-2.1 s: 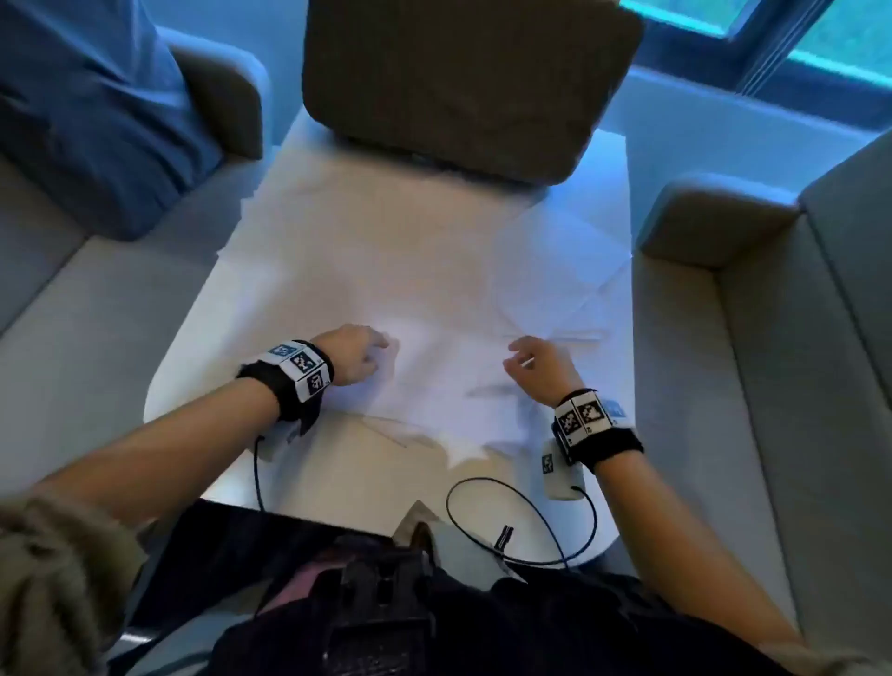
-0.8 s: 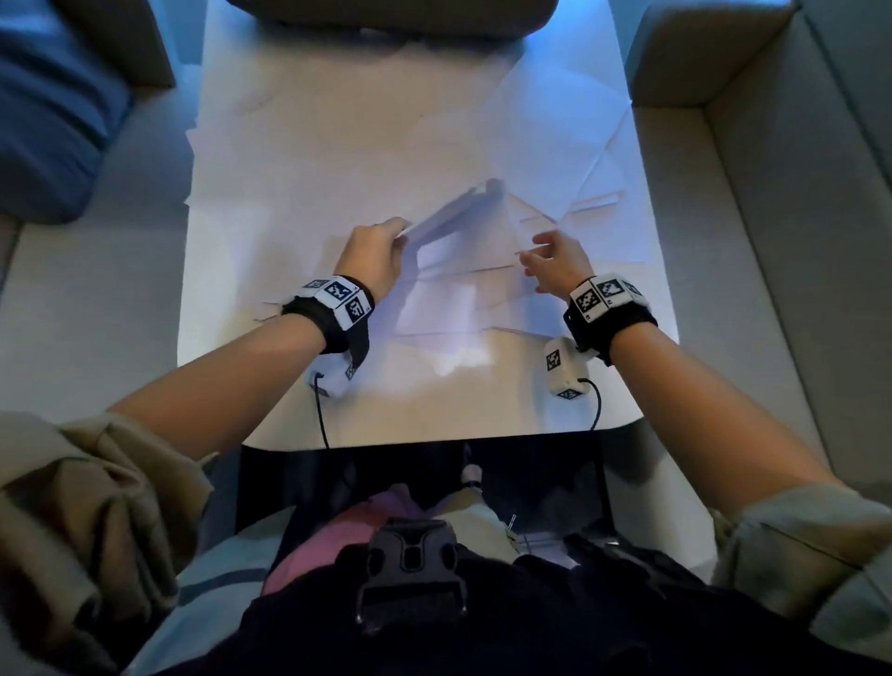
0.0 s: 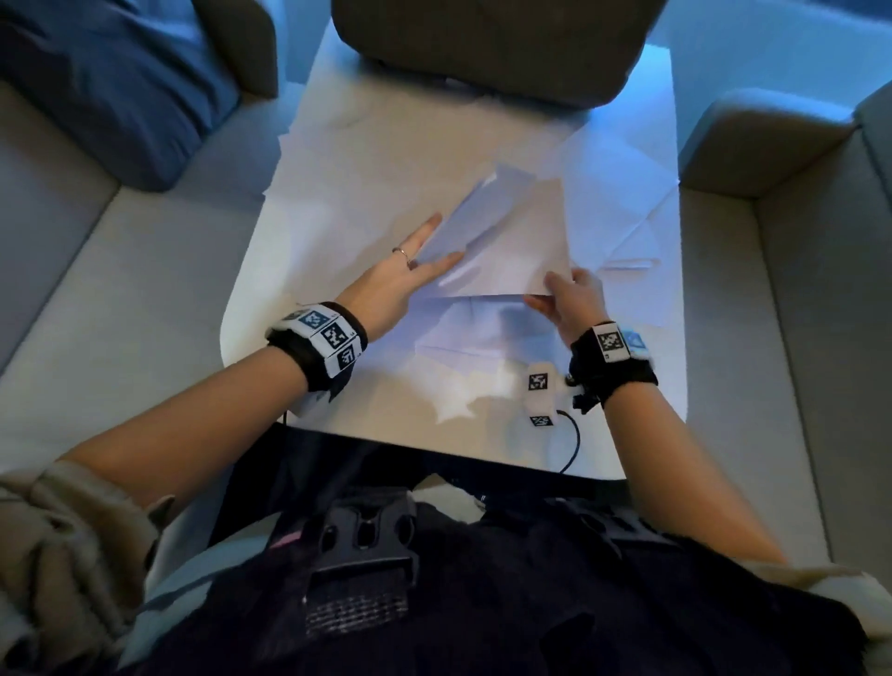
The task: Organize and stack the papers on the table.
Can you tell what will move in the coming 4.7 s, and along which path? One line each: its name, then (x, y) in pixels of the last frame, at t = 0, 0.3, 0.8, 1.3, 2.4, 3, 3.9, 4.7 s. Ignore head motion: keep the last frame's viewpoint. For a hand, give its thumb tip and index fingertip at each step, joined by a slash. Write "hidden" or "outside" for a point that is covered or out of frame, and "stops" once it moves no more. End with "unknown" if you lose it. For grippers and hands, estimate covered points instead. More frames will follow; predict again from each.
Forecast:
stack of printed papers: (502, 240) (519, 232) (528, 255) (506, 273) (400, 348) (376, 343) (382, 345) (426, 394)
white paper sheet: hidden hidden hidden hidden hidden (490, 238) (506, 176) (387, 330)
left hand: (381, 288)/(459, 250) (477, 298)/(484, 251) (480, 259)/(515, 213) (382, 258)/(375, 242) (297, 320)/(290, 335) (275, 314)/(275, 319) (284, 311)/(281, 295) (314, 328)/(279, 298)
right hand: (546, 280)/(549, 272) (533, 256)/(571, 200) (539, 261)/(545, 253) (607, 277)/(610, 266) (526, 326)/(569, 310) (510, 277)/(573, 270) (563, 269)/(578, 263) (480, 352)/(484, 352)

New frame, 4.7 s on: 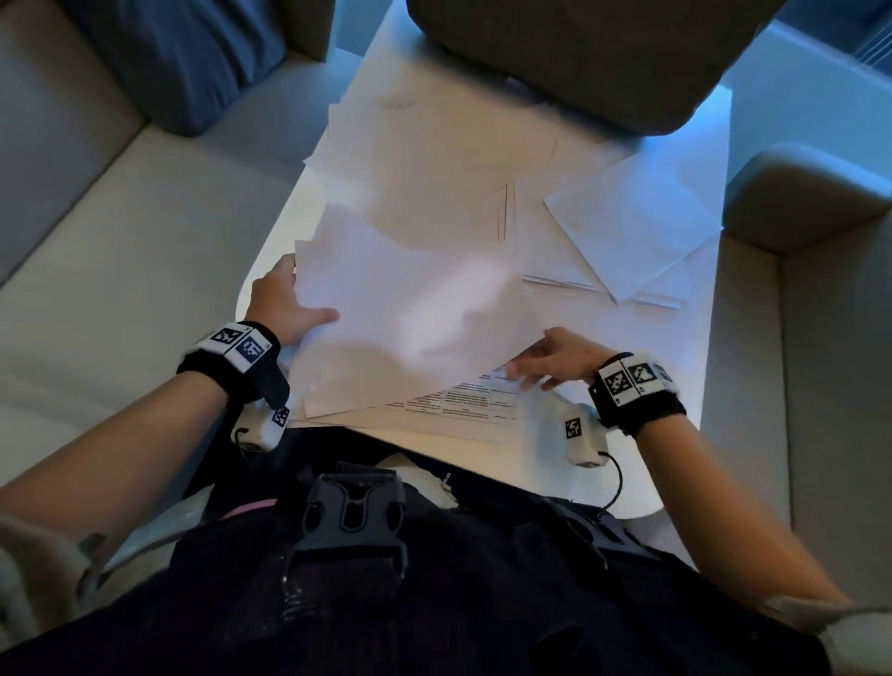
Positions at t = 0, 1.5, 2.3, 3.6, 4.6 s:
white paper sheet: (411, 328) (386, 320) (386, 320) hidden hidden
white paper sheet: (631, 227) (483, 228) (412, 299) (380, 359) (380, 359)
left hand: (338, 313)/(306, 274) (318, 286)/(328, 279) (311, 282)/(300, 251) (326, 318)/(307, 244) (307, 324)/(287, 275)
right hand: (506, 368)/(508, 368) (563, 329)/(548, 303) (497, 372)/(547, 357) (500, 317)/(500, 303) (512, 252)/(516, 263)

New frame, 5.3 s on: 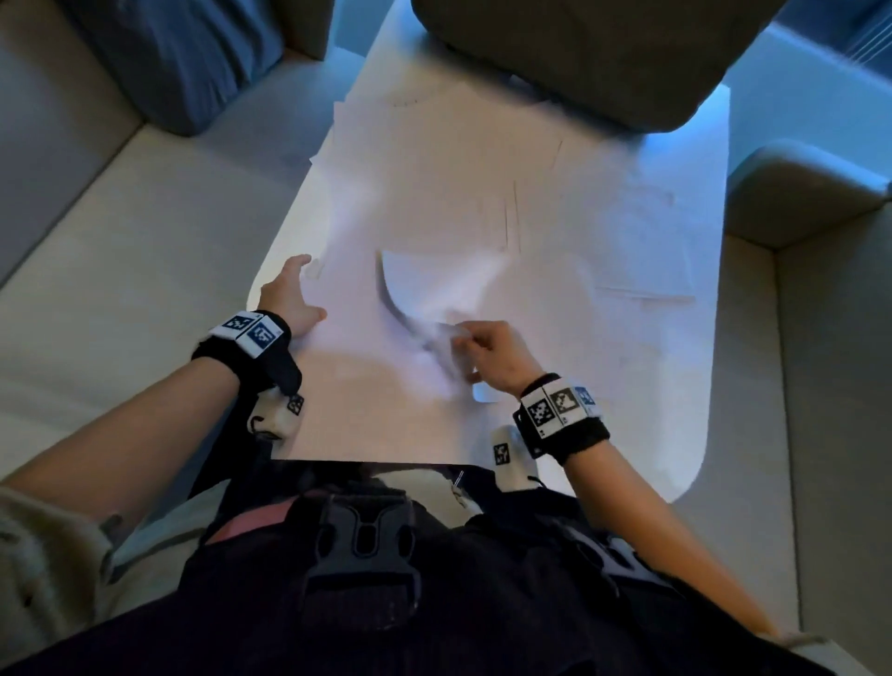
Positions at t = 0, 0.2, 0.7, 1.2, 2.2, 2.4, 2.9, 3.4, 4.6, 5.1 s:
white paper sheet: (488, 318) (471, 346) (468, 365) (468, 365) (468, 365) (468, 365) (468, 365) (468, 365) hidden hidden
white paper sheet: hidden hidden hidden (609, 331) (608, 324) (609, 325) (680, 322) (792, 196) (455, 364) (455, 364)
left hand: (324, 310)/(305, 260) (326, 269)/(312, 272) (364, 317)/(300, 278) (322, 305)/(297, 251) (377, 337)/(374, 300) (377, 338)/(374, 301) (378, 338)/(374, 301) (384, 326)/(373, 291) (422, 299)/(433, 280) (535, 293)/(545, 260)
right hand: (458, 338)/(448, 349) (399, 390)/(391, 383) (545, 341)/(572, 330) (589, 363)/(607, 358) (592, 357)/(603, 358) (605, 353)/(600, 369) (768, 335)/(762, 327) (861, 268)/(864, 248) (578, 357)/(605, 345) (585, 383)/(632, 361)

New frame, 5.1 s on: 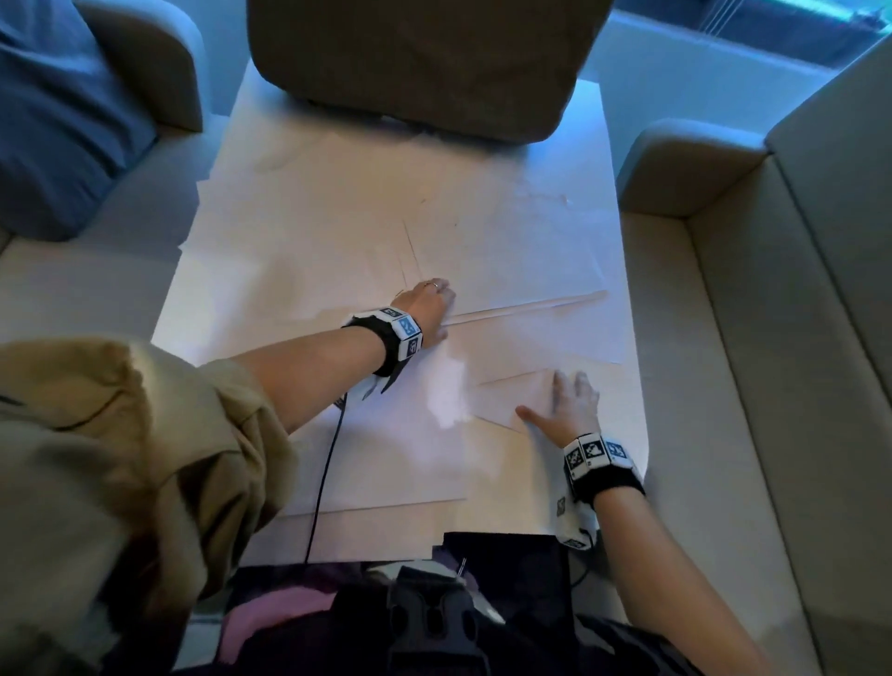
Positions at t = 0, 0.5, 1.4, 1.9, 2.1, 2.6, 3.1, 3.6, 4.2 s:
thin stack of white sheets: (505, 258) (525, 241) (420, 400) (327, 453) stops
bunch of white sheets: hidden hidden (508, 384) (508, 384) (508, 384) (508, 384) (511, 377) (515, 352) (535, 314)
left hand: (444, 329)/(449, 293) (437, 275)/(448, 283) (256, 369)/(287, 358) (216, 372)/(191, 383) (221, 386)/(193, 381) (265, 429)/(250, 377) stops
right hand: (517, 408)/(560, 372) (525, 414)/(561, 377) (532, 401)/(535, 382) (439, 448)/(461, 433) (425, 439)/(448, 432) (495, 414)/(555, 404) (487, 405)/(547, 389) (542, 357)/(547, 368) (640, 325)/(613, 320)

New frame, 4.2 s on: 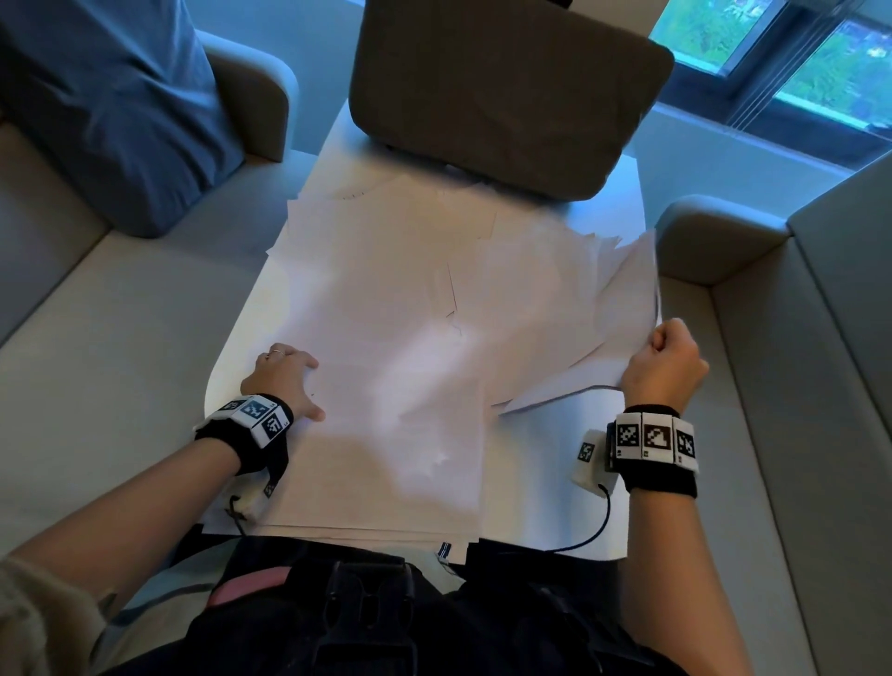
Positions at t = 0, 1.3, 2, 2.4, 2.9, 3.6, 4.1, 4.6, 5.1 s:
bunch of white sheets: (585, 334) (465, 343) (415, 417) (404, 433) (377, 442) stops
fanned bunch of white sheets: (365, 265) (365, 265) (365, 265) (365, 265) (365, 265) (365, 265) (381, 252) (423, 179) (491, 237)
left hand: (320, 417)/(313, 368) (406, 329)/(400, 311) (308, 352)/(303, 345) (279, 404)/(273, 398) (266, 383)/(268, 390) (347, 298)/(288, 271) (336, 288)/(297, 258) (360, 192)/(350, 183) (369, 241)/(379, 232)
right hand: (676, 356)/(652, 350) (583, 364)/(556, 366) (520, 434)/(520, 423) (544, 416)/(541, 421) (495, 420)/(513, 405) (512, 406)/(539, 393) (513, 405)/(541, 390) (519, 343)/(535, 334) (563, 288)/(568, 287)

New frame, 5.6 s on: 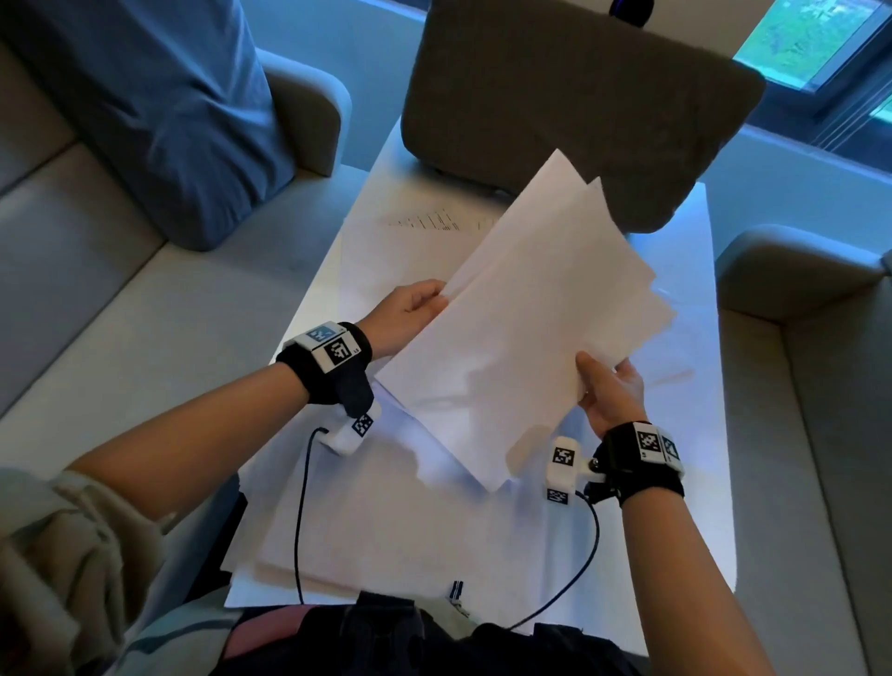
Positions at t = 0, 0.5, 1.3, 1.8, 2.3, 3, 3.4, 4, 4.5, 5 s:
fanned bunch of white sheets: (523, 328) (559, 341) (566, 334) (592, 271) (585, 356) (657, 339) (707, 341) (577, 360) (522, 400) (435, 461)
white paper sheet: (390, 272) (390, 272) (443, 255) (470, 159) (476, 317) (545, 226) hidden hidden hidden hidden
left hand: (443, 298)/(455, 300) (386, 315)/(333, 285) (387, 293)/(372, 286) (415, 236)/(414, 222) (447, 282)/(452, 264) (397, 207)/(435, 147) (571, 317)/(550, 267) (484, 322)/(463, 335) (453, 340)/(460, 328) (354, 356)/(356, 322)
right hand: (580, 355)/(589, 347) (615, 368)/(629, 366) (618, 350)/(643, 344) (627, 307)/(631, 286) (628, 357)/(629, 339) (678, 317)/(639, 293) (612, 293)/(584, 293) (639, 340)/(741, 285) (596, 400)/(606, 368) (552, 454)/(559, 447)

